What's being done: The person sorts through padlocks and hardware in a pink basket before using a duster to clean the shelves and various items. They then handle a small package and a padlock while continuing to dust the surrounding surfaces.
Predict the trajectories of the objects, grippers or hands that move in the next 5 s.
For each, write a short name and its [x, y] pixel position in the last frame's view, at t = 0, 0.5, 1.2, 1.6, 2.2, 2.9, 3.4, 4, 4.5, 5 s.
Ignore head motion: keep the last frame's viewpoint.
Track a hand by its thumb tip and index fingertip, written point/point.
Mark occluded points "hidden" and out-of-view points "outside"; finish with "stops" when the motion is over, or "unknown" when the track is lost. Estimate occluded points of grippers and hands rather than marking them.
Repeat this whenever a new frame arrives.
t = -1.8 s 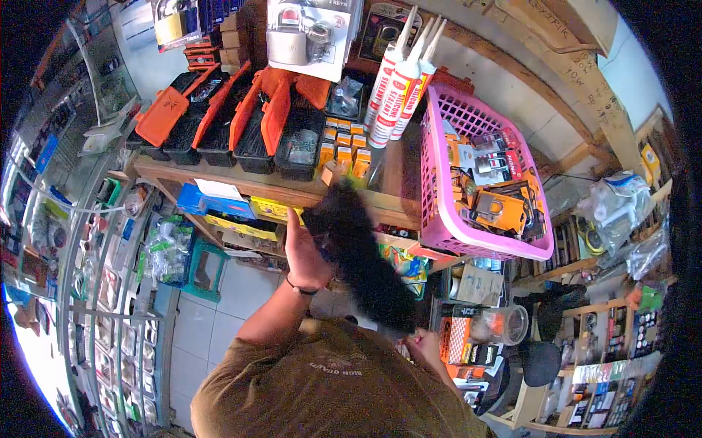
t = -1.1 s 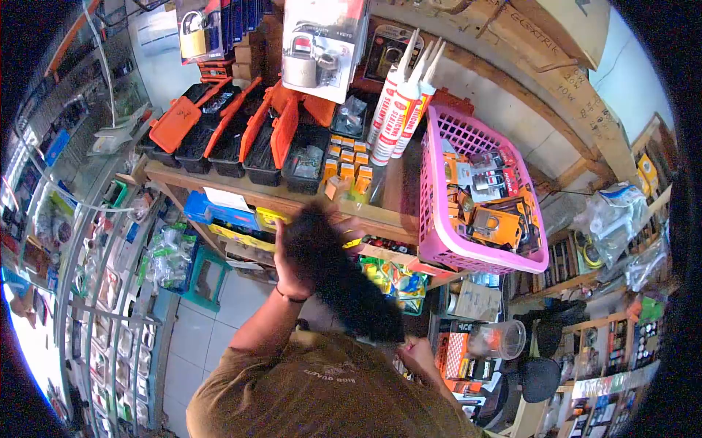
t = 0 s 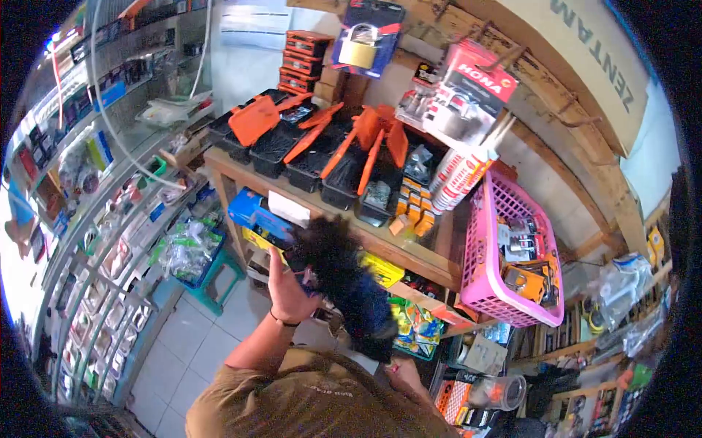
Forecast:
black feather duster with pink handle: [356, 298] [357, 290] [349, 303] [347, 313] [364, 306] [337, 322] [337, 325] [378, 302] [378, 311] [379, 306]
blue carded brass padlock package: [307, 274] [302, 269] [325, 243] [324, 242] [320, 244] [315, 246] [322, 248] [337, 261] [360, 264] [385, 267]
left hand: [277, 245]/[320, 230] [262, 239]/[317, 224] [273, 221]/[339, 213] [280, 224]/[336, 215] unknown
right hand: [382, 371]/[388, 370] [379, 369]/[390, 370] [390, 368]/[400, 369] [389, 375]/[400, 375] [385, 378]/[395, 379] [385, 377]/[392, 377] [381, 381]/[390, 384] [396, 378]/[399, 380] [403, 381]/[411, 386] [406, 373]/[412, 379]

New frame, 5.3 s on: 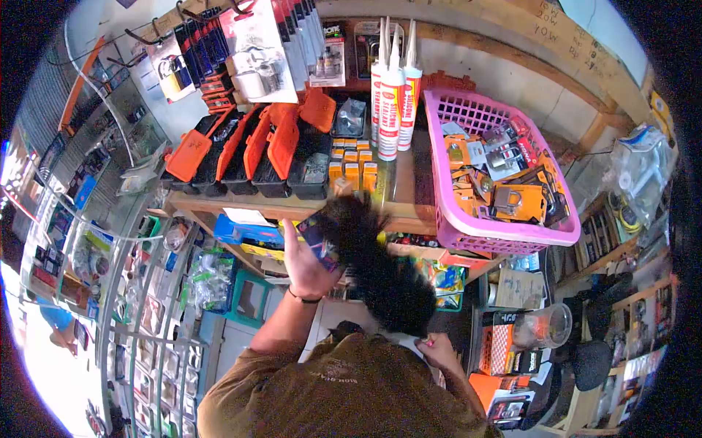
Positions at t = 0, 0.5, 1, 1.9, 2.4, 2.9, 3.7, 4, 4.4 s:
black feather duster with pink handle: [378, 274] [367, 273] [376, 269] [349, 297] [344, 296] [345, 300] [353, 301] [363, 288] [366, 286]
blue carded brass padlock package: [319, 241] [304, 249] [320, 245] [340, 228] [330, 234] [317, 239] [331, 245] [331, 225] hidden
left hand: [283, 217]/[343, 201] [271, 222]/[319, 198] [277, 220]/[346, 198] [292, 209]/[350, 188] [291, 215]/[345, 197] [260, 231]/[321, 203] [281, 232]/[341, 212] [289, 222]/[351, 211] [270, 213]/[327, 192]

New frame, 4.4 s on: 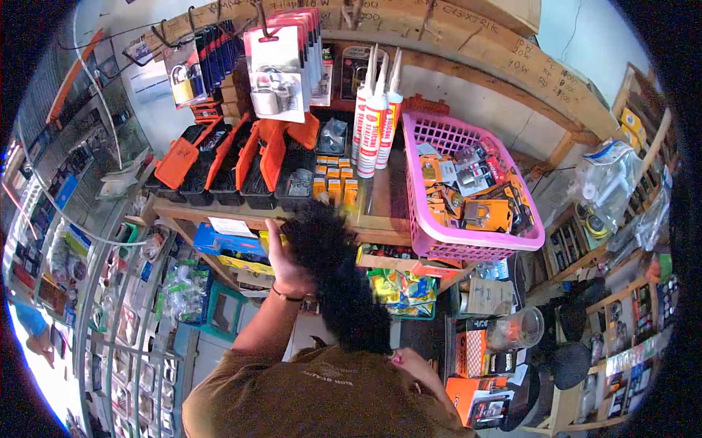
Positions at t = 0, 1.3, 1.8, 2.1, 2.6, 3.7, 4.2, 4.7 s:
black feather duster with pink handle: [346, 293] [353, 296] [350, 300] [348, 309] [349, 301] [351, 296] [353, 315] [360, 309]
blue carded brass padlock package: hidden hidden [318, 235] [310, 241] hidden [278, 233] [294, 240] [300, 233]
left hand: [267, 220]/[318, 204] [263, 224]/[311, 207] [268, 223]/[321, 203] [258, 228]/[321, 206] [254, 230]/[307, 211] [249, 228]/[289, 211] [258, 228]/[307, 211] [269, 223]/[313, 209]
right hand: [389, 359]/[397, 360] [387, 371]/[393, 374] [398, 368]/[404, 375] [392, 372]/[399, 376] [389, 367]/[397, 372] [391, 355]/[394, 358] [404, 365]/[409, 368] [397, 361]/[400, 365]

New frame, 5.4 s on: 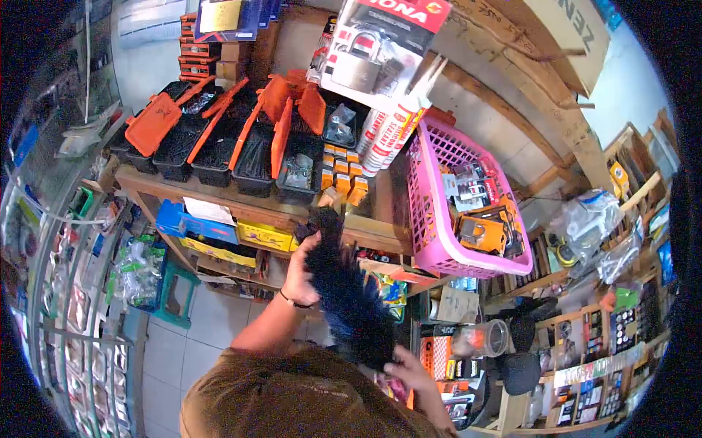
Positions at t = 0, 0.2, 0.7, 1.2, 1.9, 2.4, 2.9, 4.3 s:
black feather duster with pink handle: [351, 307] [339, 301] [317, 318] [333, 310] [378, 307] [371, 299] [382, 307] [400, 300]
blue carded brass padlock package: [307, 232] [310, 239] [316, 254] [331, 247] [368, 242] [397, 237] [411, 257] [405, 269]
left hand: [301, 233]/[332, 226] [285, 232]/[324, 215] [296, 233]/[326, 227] [267, 224]/[332, 211] [363, 248]/[383, 228] [362, 211]/[398, 203] [394, 232]/[417, 230] [394, 230]/[438, 235]
right hand: [377, 365]/[376, 364] [358, 362]/[358, 367] [360, 367]/[357, 365] [366, 365]/[363, 372] [380, 352]/[379, 327] [378, 339]/[373, 330] [397, 337]/[388, 339] [411, 331]/[396, 333]

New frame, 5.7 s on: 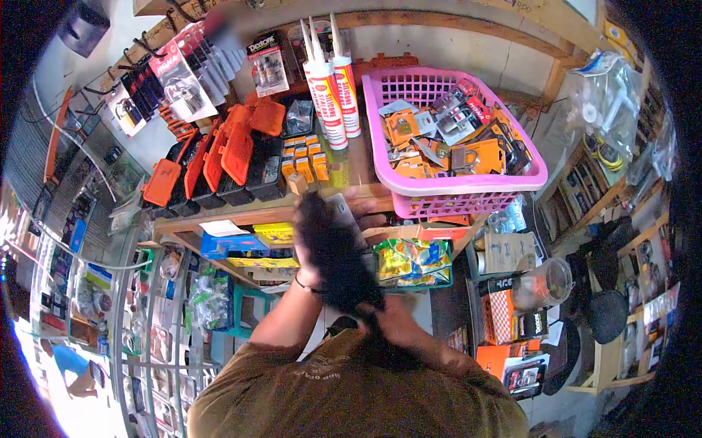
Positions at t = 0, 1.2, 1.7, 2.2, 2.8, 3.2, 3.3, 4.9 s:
black feather duster with pink handle: [346, 276] [363, 267] [378, 259] [386, 258] [349, 284] [393, 258] [355, 281] [357, 282]
blue carded brass padlock package: [343, 222] [322, 236] [333, 235] [333, 237] [346, 236] [332, 241] [345, 236] [358, 232]
left hand: [299, 202]/[350, 187] [304, 201]/[355, 187] [296, 203]/[354, 188] [303, 206]/[361, 190] [294, 218]/[362, 201] [286, 213]/[358, 198] [298, 211]/[359, 197] [315, 206]/[375, 195]
right hand: [363, 300]/[362, 308] [380, 302]/[372, 298] [384, 298]/[375, 294] [403, 292]/[384, 299] [379, 303]/[374, 308] [398, 290]/[384, 291] [383, 298]/[379, 297] [393, 302]/[388, 297]

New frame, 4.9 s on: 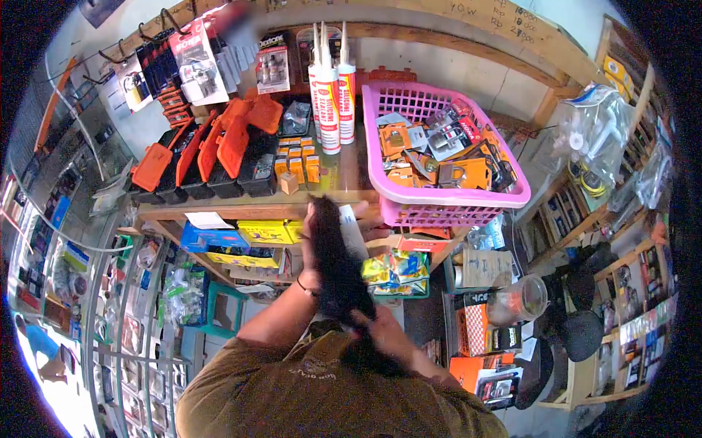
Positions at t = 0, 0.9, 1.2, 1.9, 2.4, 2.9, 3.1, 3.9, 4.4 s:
black feather duster with pink handle: [342, 283] [361, 210] [346, 171] [279, 178] stops
blue carded brass padlock package: [350, 232] [291, 250] [256, 259] [109, 112] [95, 86] [117, 87] [117, 83] hidden hidden
left hand: [311, 203]/[368, 199] [276, 233]/[294, 229] [255, 257]/[254, 243] [100, 112]/[92, 101] [92, 75]/[90, 67] [116, 80]/[113, 76] [113, 88]/[110, 89] [441, 172]/[448, 161] [444, 194]/[443, 192]
right hand: [376, 304]/[371, 300] [359, 274]/[362, 270] [350, 209]/[361, 188] [132, 169]/[108, 119] [101, 106]/[84, 79] [128, 109]/[118, 83] [136, 117]/[128, 89] [500, 171]/[500, 163] [481, 183]/[481, 182]

